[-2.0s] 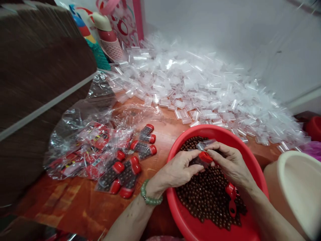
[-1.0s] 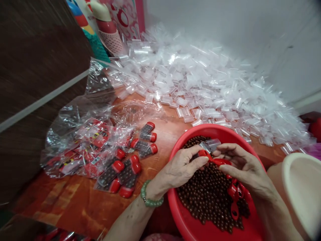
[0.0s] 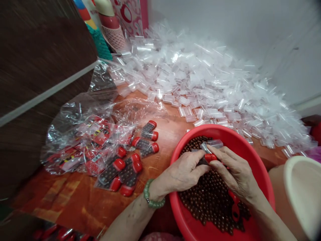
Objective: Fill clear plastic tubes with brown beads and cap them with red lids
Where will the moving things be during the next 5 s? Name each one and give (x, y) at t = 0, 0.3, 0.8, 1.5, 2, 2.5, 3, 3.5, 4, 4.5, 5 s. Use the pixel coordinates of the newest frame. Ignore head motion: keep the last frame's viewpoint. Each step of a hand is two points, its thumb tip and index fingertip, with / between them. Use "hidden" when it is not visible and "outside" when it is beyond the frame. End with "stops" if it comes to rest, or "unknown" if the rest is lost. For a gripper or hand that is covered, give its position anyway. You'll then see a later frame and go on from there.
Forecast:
clear tube of brown beads: (202, 161) (203, 161) (204, 163) (202, 158) (201, 159) (201, 159) (202, 157) (200, 167) (130, 149) stops
red lid: (210, 157) (211, 157) (209, 158) (208, 152) (205, 152) (205, 152) (203, 149) (201, 159) (134, 142) stops
clear tube of brown beads: hidden hidden hidden hidden hidden hidden hidden hidden (198, 154) (204, 162) (194, 176)
left hand: (211, 166)/(217, 162) (211, 168)/(214, 163) (209, 170)/(213, 161) (211, 164)/(220, 154) (216, 170)/(217, 152) (222, 167)/(220, 155) (211, 162)/(207, 136) (208, 173)/(210, 146) (138, 144)/(136, 135) (191, 170)/(200, 158) (190, 170)/(199, 165)
right hand: (212, 162)/(206, 145) (213, 163)/(205, 146) (212, 162)/(201, 149) (212, 157)/(205, 142) (210, 159)/(204, 143) (196, 169)/(204, 145) (197, 168)/(203, 143) (196, 179)/(198, 151) (203, 159)/(199, 149) (206, 165)/(203, 162) (190, 171)/(194, 172)

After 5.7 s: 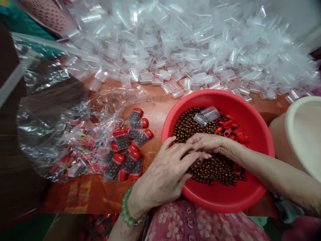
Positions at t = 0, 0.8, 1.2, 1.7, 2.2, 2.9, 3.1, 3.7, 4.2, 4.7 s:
clear tube of brown beads: (198, 158) (198, 145) (210, 149) (213, 148) (206, 142) (203, 145) (203, 144) (200, 143) (199, 142) (202, 143)
red lid: hidden hidden hidden (221, 112) (220, 119) (212, 136) (219, 139) (218, 141) (221, 141) (226, 125)
left hand: (190, 168)/(204, 154) (206, 150)/(206, 128) (221, 156)/(217, 130) (223, 163)/(219, 132) (219, 158)/(211, 131) (215, 155)/(216, 136) (211, 151)/(212, 139) (210, 150)/(209, 140) (209, 148)/(207, 140) (211, 150)/(203, 132)
right hand: (190, 154)/(191, 154) (227, 131)/(223, 130) (229, 128)/(224, 128) (226, 119)/(223, 117) (226, 127)/(219, 122) (229, 139)/(216, 136) (233, 138)/(222, 138) (232, 140)/(221, 139) (235, 137)/(225, 138) (235, 133)/(230, 127)

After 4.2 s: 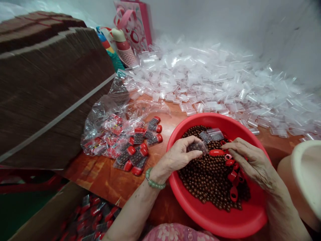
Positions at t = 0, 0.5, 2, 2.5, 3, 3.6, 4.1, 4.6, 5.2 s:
clear tube of brown beads: (198, 148) (199, 148) (190, 143) (189, 143) (193, 145) (185, 134) (188, 134) (192, 136) (194, 139)
red lid: (217, 153) (223, 140) (200, 142) (201, 142) (212, 143) (223, 137) (204, 123) (199, 122) (201, 131)
left hand: (205, 155)/(205, 148) (204, 153)/(202, 141) (204, 146)/(205, 141) (203, 147)/(203, 142) (202, 151)/(204, 136) (194, 139)/(194, 132) (193, 142)/(193, 123) (197, 138)/(201, 129) (200, 140)/(203, 141)
right hand: (230, 152)/(221, 150) (230, 148)/(226, 142) (203, 144)/(202, 147) (204, 152)/(200, 135) (210, 150)/(206, 139) (224, 141)/(222, 133) (203, 125)/(204, 120) (199, 123)/(200, 120) (205, 134)/(195, 129)

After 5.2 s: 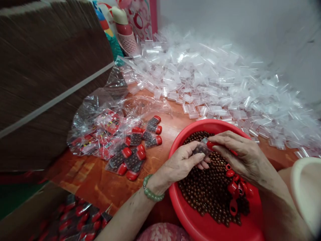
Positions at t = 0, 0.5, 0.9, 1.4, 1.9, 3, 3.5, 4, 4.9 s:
clear tube of brown beads: (201, 151) (204, 154) (202, 151) (201, 151) (200, 150) (198, 148) (201, 152) (199, 154) (193, 148)
red lid: (212, 145) (218, 142) (223, 140) (207, 138) (206, 139) (203, 137) (206, 140) (204, 143) (202, 143)
left hand: (209, 154)/(210, 153) (211, 156)/(212, 158) (201, 145)/(212, 149) (204, 147)/(212, 149) (204, 147)/(211, 147) (200, 145)/(210, 140) (202, 149)/(212, 140) (202, 151)/(211, 144) (204, 150)/(206, 147)
right hand: (216, 148)/(206, 142) (221, 153)/(211, 148) (223, 142)/(219, 134) (207, 140)/(207, 135) (207, 142)/(207, 139) (196, 154)/(201, 129) (194, 156)/(205, 133) (194, 156)/(201, 136) (203, 149)/(200, 139)

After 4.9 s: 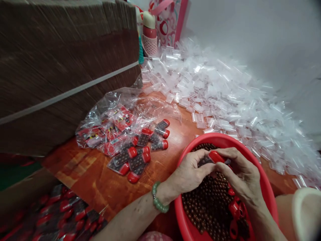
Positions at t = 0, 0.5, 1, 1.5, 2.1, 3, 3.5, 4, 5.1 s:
clear tube of brown beads: (206, 161) (204, 160) (202, 155) (205, 157) (203, 157) (205, 162) stops
red lid: (216, 157) (213, 155) (210, 151) (214, 151) (212, 152) (214, 157) (215, 157) (215, 157) (214, 153)
left hand: (219, 165)/(219, 162) (215, 162)/(212, 158) (208, 156)/(208, 154) (215, 157)/(211, 154) (212, 158)/(209, 154) (214, 163)/(214, 163) (212, 163)/(213, 160) (214, 164)/(215, 158) (215, 168)/(215, 152)
right hand: (215, 164)/(215, 153) (214, 158)/(215, 154) (209, 161)/(211, 151) (219, 153)/(217, 149) (215, 156)/(215, 151) (216, 163)/(214, 158) (217, 162)/(216, 155) (216, 160)/(217, 155) (216, 154)/(217, 153)

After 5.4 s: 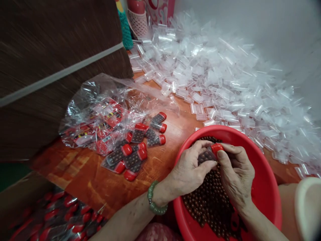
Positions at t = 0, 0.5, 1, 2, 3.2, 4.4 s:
clear tube of brown beads: (207, 156) (206, 157) (206, 159) (214, 161) (220, 162) (220, 161)
red lid: (217, 149) (216, 151) (215, 155) (220, 150) (227, 148) (226, 149)
left hand: (215, 162)/(217, 147) (213, 162)/(215, 146) (214, 166)/(214, 157) (205, 141)/(222, 141) (207, 144)/(214, 143) (216, 154)/(225, 151)
right hand: (219, 151)/(219, 149) (217, 154)/(217, 150) (217, 160)/(215, 156) (204, 164)/(218, 144) (207, 164)/(230, 140) (208, 166)/(231, 143)

